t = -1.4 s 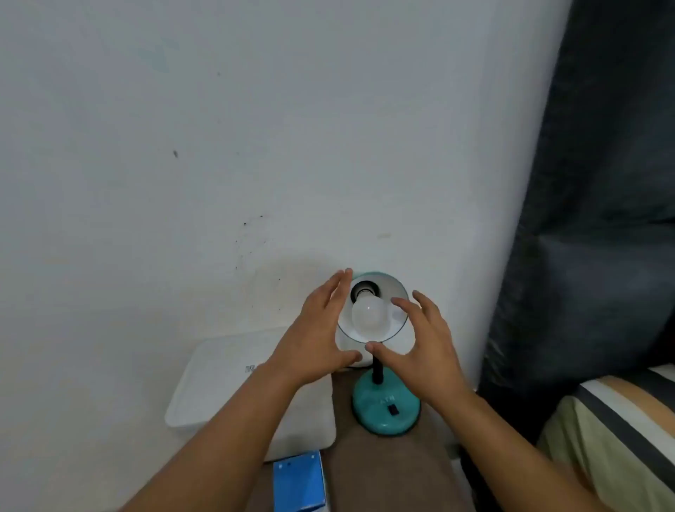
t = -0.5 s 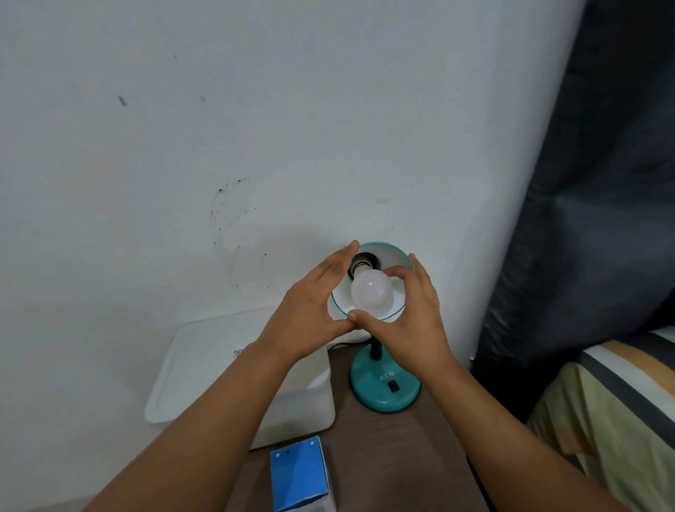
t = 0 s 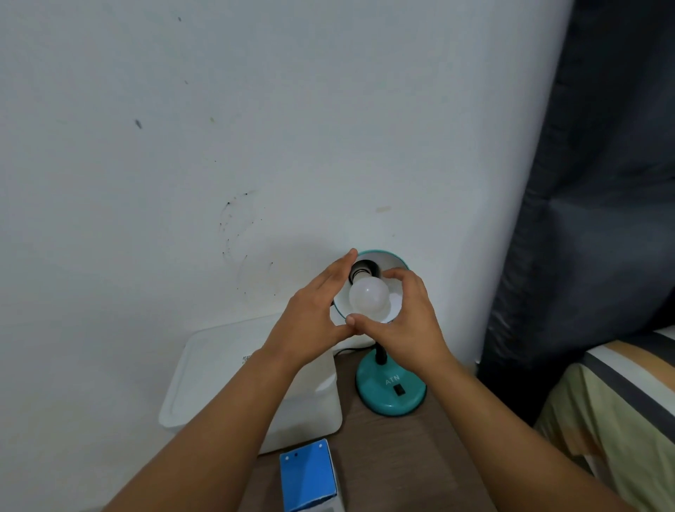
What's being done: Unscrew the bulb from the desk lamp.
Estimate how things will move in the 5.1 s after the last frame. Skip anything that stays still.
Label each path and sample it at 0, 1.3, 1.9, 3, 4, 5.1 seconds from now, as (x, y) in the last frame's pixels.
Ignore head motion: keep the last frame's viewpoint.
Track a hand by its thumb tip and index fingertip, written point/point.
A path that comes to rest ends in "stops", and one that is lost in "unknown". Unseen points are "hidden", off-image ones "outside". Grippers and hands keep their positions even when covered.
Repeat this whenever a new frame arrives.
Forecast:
white light bulb: (368, 296) (373, 293) (377, 293) (376, 292) (381, 297) (402, 311)
right hand: (353, 317)/(384, 272) (351, 311)/(387, 272) (369, 316)/(379, 267) (358, 307)/(390, 274) (365, 308)/(384, 270) (388, 331)/(418, 292)

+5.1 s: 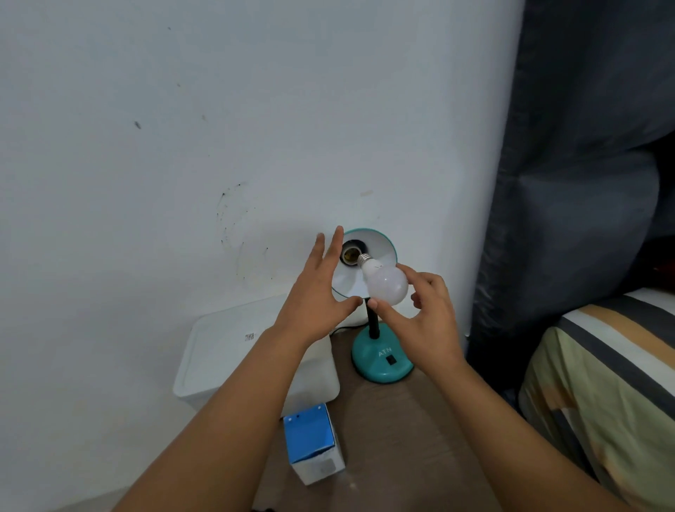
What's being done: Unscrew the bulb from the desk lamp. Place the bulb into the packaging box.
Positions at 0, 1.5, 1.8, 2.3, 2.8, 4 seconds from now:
white light bulb: (384, 281) (383, 395) (375, 414) stops
left hand: (364, 295)/(339, 224) (404, 454)/(376, 409) (407, 485)/(389, 435) (310, 484)/(286, 456) (303, 467)/(278, 420) (310, 462)/(264, 385)
right hand: (372, 299)/(398, 264) (389, 419)/(400, 382) (397, 417)/(409, 375) (321, 450)/(315, 411) (317, 432)/(312, 412) (298, 450)/(314, 433)

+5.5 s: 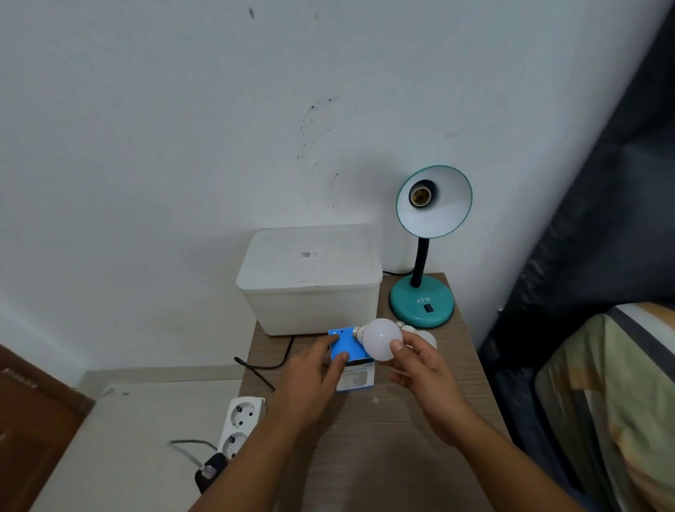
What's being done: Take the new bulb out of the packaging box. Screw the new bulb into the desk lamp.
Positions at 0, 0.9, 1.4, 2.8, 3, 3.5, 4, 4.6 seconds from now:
white light bulb: (380, 338) (441, 315) (455, 231) (429, 209) stops
left hand: (347, 353)/(336, 331) (353, 327)/(347, 304) (411, 263)/(394, 197) (420, 231)/(416, 166) stops
right hand: (392, 342)/(388, 329) (452, 327)/(456, 297) (438, 253)/(466, 213) (422, 224)/(433, 188) (428, 227)/(436, 186) (423, 225)/(433, 186) (422, 224)/(432, 187) (423, 213)/(444, 190)

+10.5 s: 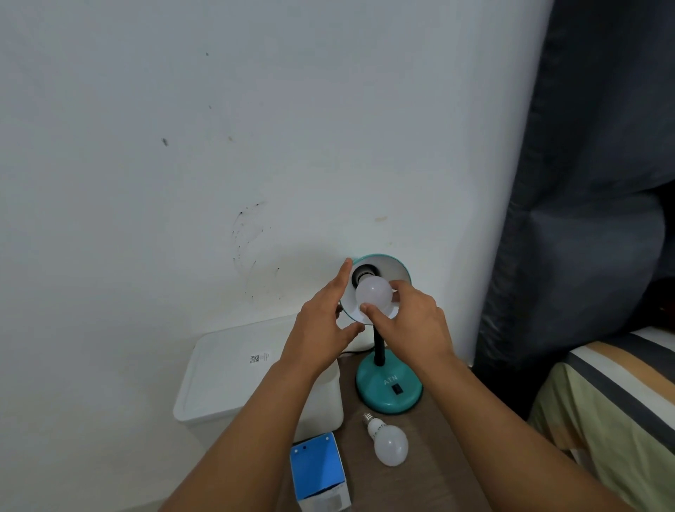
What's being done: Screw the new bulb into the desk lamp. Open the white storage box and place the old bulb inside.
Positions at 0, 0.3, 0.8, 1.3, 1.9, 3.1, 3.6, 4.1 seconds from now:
white storage box lid: (258, 361) (258, 361) (258, 361) (263, 362) (267, 362) outside outside outside
left hand: (364, 322)/(348, 258) (345, 333)/(325, 274) (227, 398)/(192, 363) (224, 433)/(200, 388) (219, 421)/(187, 370) outside outside outside
right hand: (365, 302)/(389, 281) (374, 335)/(389, 304) (291, 407)/(314, 337) (283, 411)/(311, 335) (282, 410)/(313, 334) outside/(426, 494) outside outside

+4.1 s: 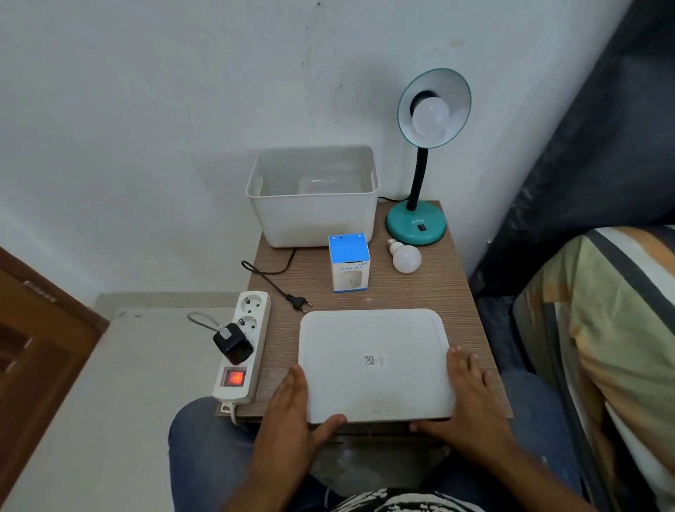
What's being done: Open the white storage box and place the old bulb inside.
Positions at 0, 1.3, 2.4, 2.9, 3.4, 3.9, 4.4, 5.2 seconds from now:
white light bulb: (405, 257) (405, 257) (388, 189) (331, 170) (333, 170) (339, 174) stops
left hand: (342, 407)/(290, 356) (334, 354)/(301, 313) (289, 191)/(255, 176) (288, 191)/(245, 173) (289, 190)/(244, 175) (287, 216)/(249, 188) (338, 377)/(308, 324) (347, 417)/(302, 346)
right hand: (406, 418)/(454, 340) (421, 358)/(438, 310) (375, 203)/(380, 174) (324, 180)/(324, 157) (327, 180)/(328, 146) (386, 234)/(388, 202) (412, 375)/(420, 329) (421, 423)/(435, 351)

